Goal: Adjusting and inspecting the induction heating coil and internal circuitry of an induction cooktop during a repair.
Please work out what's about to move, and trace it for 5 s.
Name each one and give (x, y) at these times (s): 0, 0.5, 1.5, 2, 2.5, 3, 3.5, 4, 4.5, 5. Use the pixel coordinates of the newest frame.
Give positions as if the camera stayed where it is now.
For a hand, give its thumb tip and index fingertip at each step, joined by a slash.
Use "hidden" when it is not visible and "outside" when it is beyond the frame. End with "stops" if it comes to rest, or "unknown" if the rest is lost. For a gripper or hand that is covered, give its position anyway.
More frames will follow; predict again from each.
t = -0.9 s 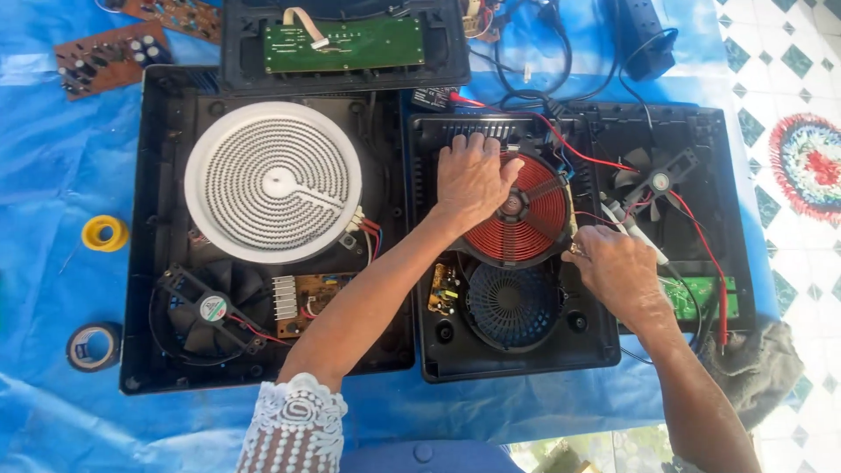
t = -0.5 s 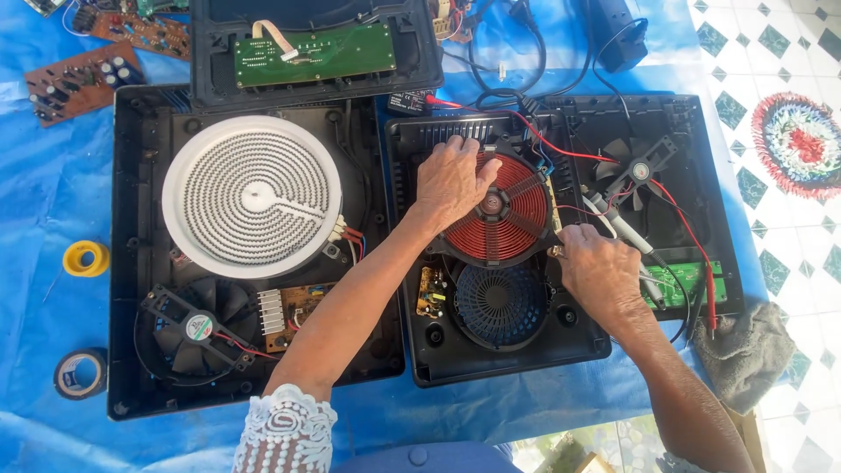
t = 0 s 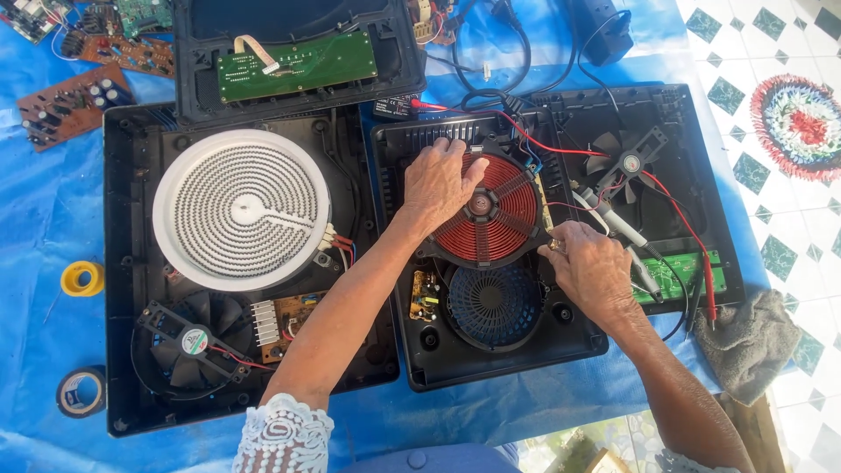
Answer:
round copper induction coil in black frame: (481, 205) (479, 206) (494, 203) (495, 197) (503, 185) (489, 194) stops
left hand: (483, 164)/(460, 158) (482, 165)/(461, 162) (490, 165)/(474, 157) (489, 158)/(475, 151) (474, 153)/(468, 151) (482, 161)/(462, 143) (461, 208)/(438, 170) (408, 242)/(433, 219) (415, 242)/(439, 212) (430, 242)/(435, 229)
right hand: (543, 249)/(557, 240) (541, 193)/(546, 190) unknown

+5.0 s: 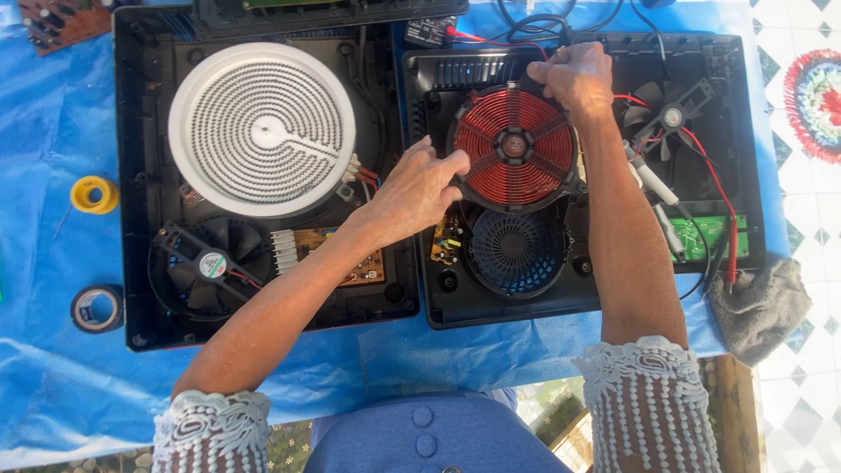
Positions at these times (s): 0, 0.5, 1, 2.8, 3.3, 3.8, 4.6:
left hand: (455, 192)/(461, 179) (458, 199)/(480, 153) (461, 199)/(479, 158) (559, 143)/(543, 115) (574, 188)/(555, 103) (573, 199)/(566, 113) (579, 195)/(568, 115)
right hand: (533, 71)/(544, 76) (532, 64)/(538, 84) (590, 201)/(596, 187) unknown

